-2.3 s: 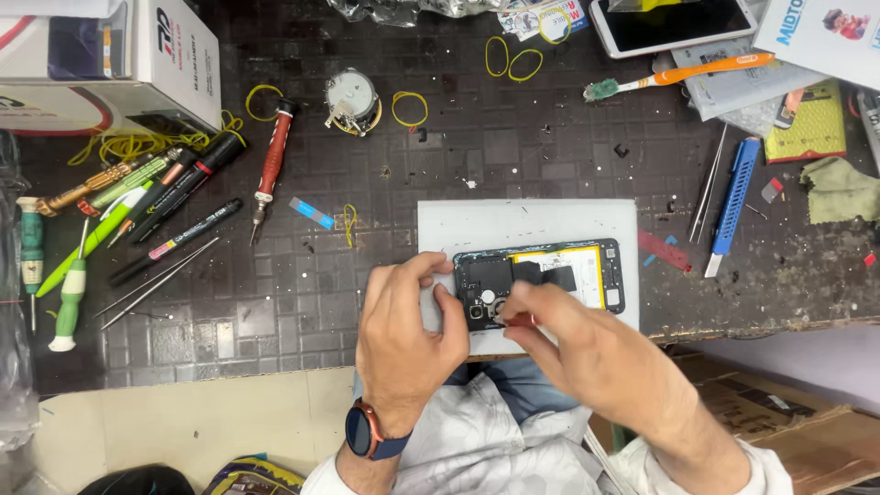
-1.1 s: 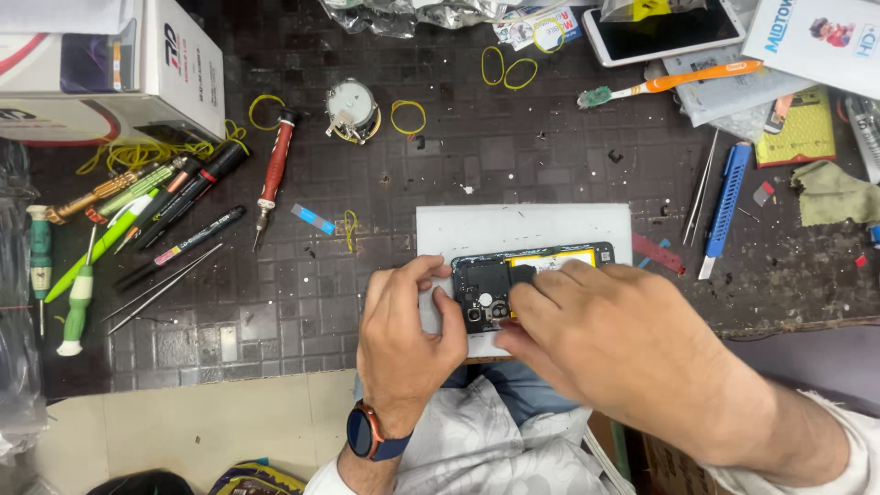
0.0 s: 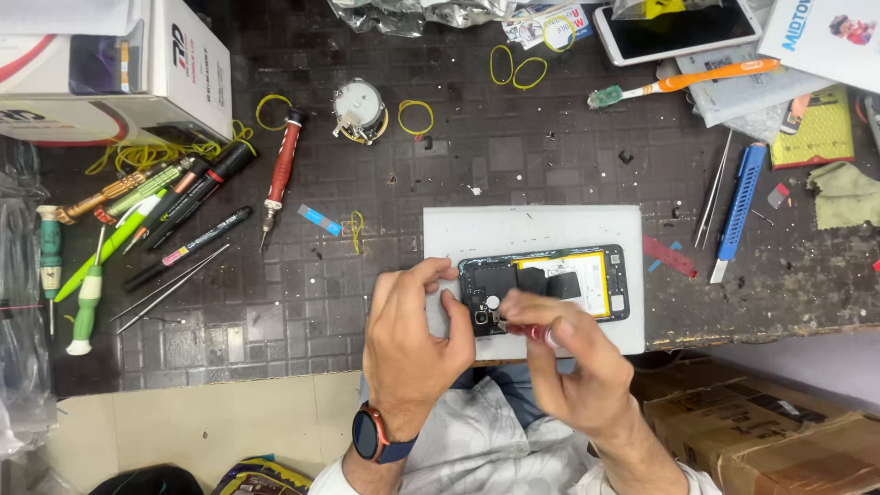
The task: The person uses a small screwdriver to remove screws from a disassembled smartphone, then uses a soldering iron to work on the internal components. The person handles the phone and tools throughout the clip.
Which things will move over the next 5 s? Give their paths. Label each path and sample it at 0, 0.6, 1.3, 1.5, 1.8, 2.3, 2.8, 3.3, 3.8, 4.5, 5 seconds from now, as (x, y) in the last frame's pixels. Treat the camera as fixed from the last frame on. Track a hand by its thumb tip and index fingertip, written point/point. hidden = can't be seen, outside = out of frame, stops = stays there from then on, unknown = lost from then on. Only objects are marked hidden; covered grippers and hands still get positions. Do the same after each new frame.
pinkish-red metal precision screwdriver: (533, 331) (526, 341) (538, 339) (530, 342) (535, 340) (529, 333) (529, 341) (536, 338) (517, 163) (585, 203) (586, 259)
right hand: (532, 339)/(554, 322) (509, 346)/(530, 340) (508, 340)/(546, 335) (514, 344)/(548, 337) (506, 343)/(555, 335) (508, 340)/(546, 325) (504, 343)/(543, 333) (509, 338)/(565, 327) (501, 171)/(545, 147) (565, 212)/(634, 152) (569, 268)/(629, 229)

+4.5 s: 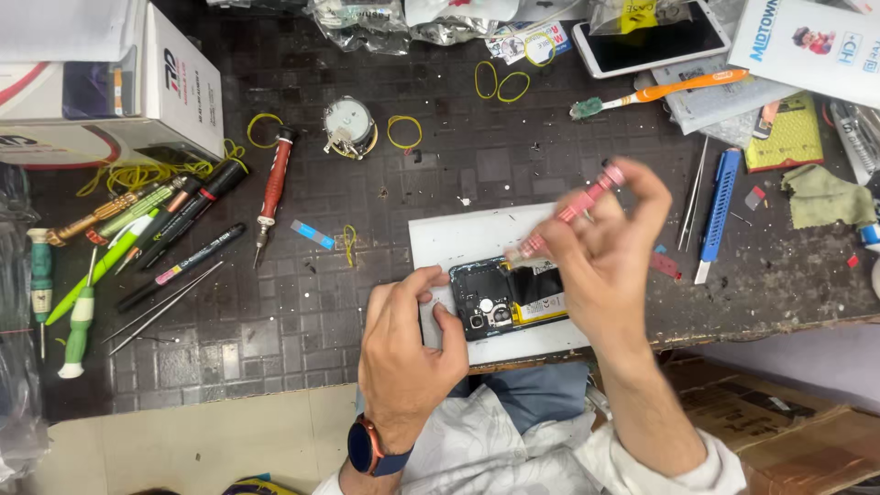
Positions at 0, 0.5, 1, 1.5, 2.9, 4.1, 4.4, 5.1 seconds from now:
pinkish-red metal precision screwdriver: (569, 210) (573, 265) (547, 268) (543, 274) (518, 309) (488, 307) stops
left hand: (438, 308)/(433, 269) (439, 306)/(437, 270) (439, 306)/(437, 275) (436, 305)/(437, 274) (435, 305)/(433, 274) (437, 310)/(436, 259) (442, 318)/(441, 253) (442, 325)/(459, 260)
right hand: (550, 220)/(613, 161) (557, 274)/(612, 234) (515, 294)/(568, 221) (511, 299)/(566, 230) (496, 325)/(505, 296) (487, 324)/(478, 286) (480, 323)/(485, 270) (486, 338)/(505, 306)

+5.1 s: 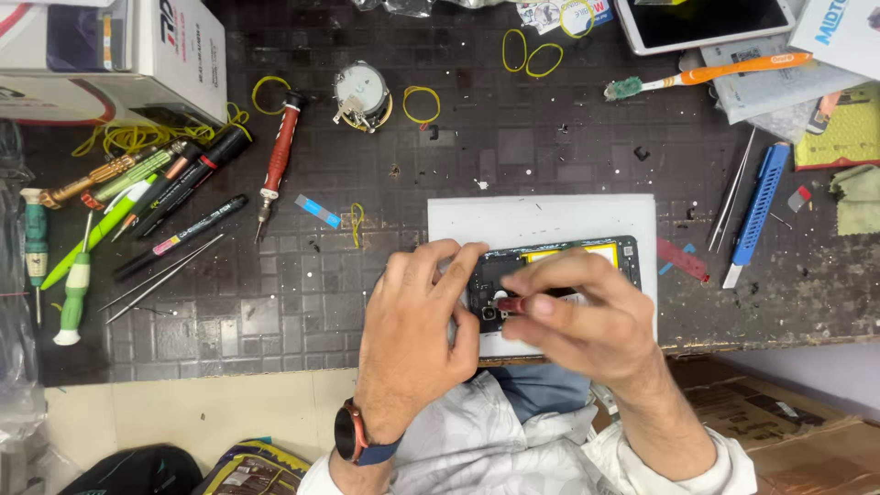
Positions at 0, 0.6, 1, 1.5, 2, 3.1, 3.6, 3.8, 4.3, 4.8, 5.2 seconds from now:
pinkish-red metal precision screwdriver: (514, 304) (525, 314) (525, 316) (513, 327) (519, 328) (519, 204) (494, 195) (507, 192) (590, 240) (554, 263) (550, 271)
opened black smartphone with yellow-edged battery: (553, 282) (552, 282) (552, 283) (553, 285) (554, 287) (527, 287) (539, 287) stops
right hand: (504, 331)/(533, 303) (522, 327)/(535, 306) (530, 328)/(534, 319) (510, 338)/(506, 323) (515, 345)/(526, 335) (531, 224)/(584, 218) (507, 206)/(548, 204) (523, 196)/(569, 195) (615, 225)/(631, 213) (530, 276)/(575, 210) (526, 283)/(571, 222)

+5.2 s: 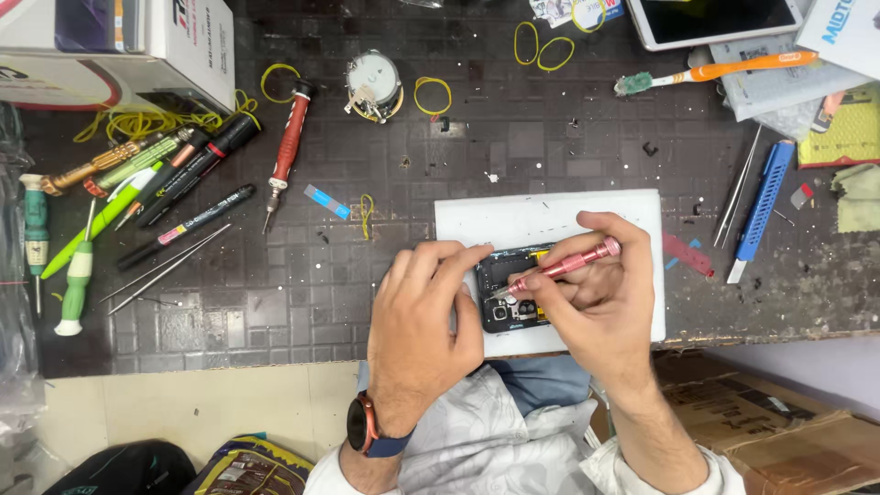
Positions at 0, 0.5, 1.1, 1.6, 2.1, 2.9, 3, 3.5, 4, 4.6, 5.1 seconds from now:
pinkish-red metal precision screwdriver: (561, 267) (560, 273) (471, 302) (507, 317) (516, 314) (509, 301) (505, 304) (511, 308) hidden hidden (490, 302)
opened black smartphone with yellow-edged battery: (557, 283) (558, 280) (563, 277) (561, 277) (561, 277) (563, 278) (563, 277) (564, 281) (576, 276) stops
left hand: (458, 294)/(485, 248) (458, 293)/(482, 247) (463, 299)/(485, 248) (461, 293)/(484, 250) (461, 290)/(483, 248) (461, 289)/(484, 247) (461, 289)/(483, 247) (463, 292)/(485, 251) (469, 289)/(490, 246) (480, 304)/(494, 245) (481, 295)/(496, 246)
right hand: (536, 279)/(583, 218) (533, 287)/(579, 229) (504, 353)/(464, 312) (471, 320)/(513, 303) (488, 335)/(534, 305) (490, 316)/(528, 294) (510, 328)/(535, 308) (484, 315)/(520, 297) (487, 323)/(512, 319) (492, 339)/(477, 313) (509, 344)/(501, 318)

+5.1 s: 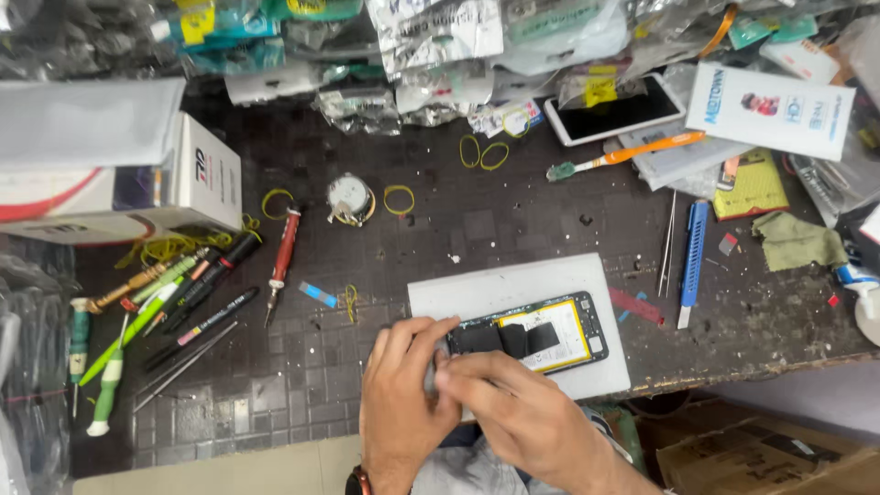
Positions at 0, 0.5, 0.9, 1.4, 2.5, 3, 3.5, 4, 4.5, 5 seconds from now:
pinkish-red metal precision screwdriver: (443, 363) (446, 361) (500, 299) (478, 244) (516, 233) (559, 352) (540, 369) (537, 372) (489, 398) (491, 393)
opened black smartphone with yellow-edged battery: (527, 337) (523, 337) (512, 347) stops
right hand: (466, 399)/(448, 374) (452, 387)/(448, 367) (492, 308)/(521, 279) (484, 247)/(505, 242) (509, 230)/(534, 209) (533, 358)/(598, 304) (510, 385)/(561, 337) (507, 385)/(559, 341) (485, 413)/(489, 390) (485, 418)/(465, 383)

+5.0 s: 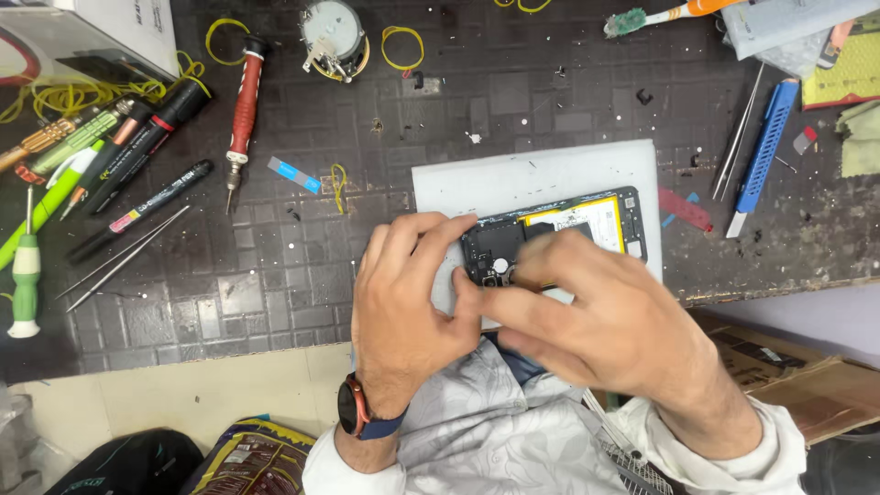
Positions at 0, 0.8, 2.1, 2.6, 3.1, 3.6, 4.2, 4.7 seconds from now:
pinkish-red metal precision screwdriver: (526, 311) (533, 304) (535, 296) (532, 298) (532, 329) (521, 329) (540, 316) (540, 316)
left hand: (456, 278)/(468, 217) (487, 317)/(484, 212) (483, 310)/(488, 207) (485, 314)/(487, 212) (485, 319)/(487, 214) (483, 312)/(485, 213) (480, 311)/(479, 215) (481, 302)/(442, 169)
right hand: (513, 337)/(496, 299) (505, 323)/(538, 299) (504, 314)/(535, 296) (504, 312)/(536, 286) (515, 329)/(543, 323) (511, 331)/(540, 331) (516, 331)/(566, 330) (525, 318)/(554, 309)

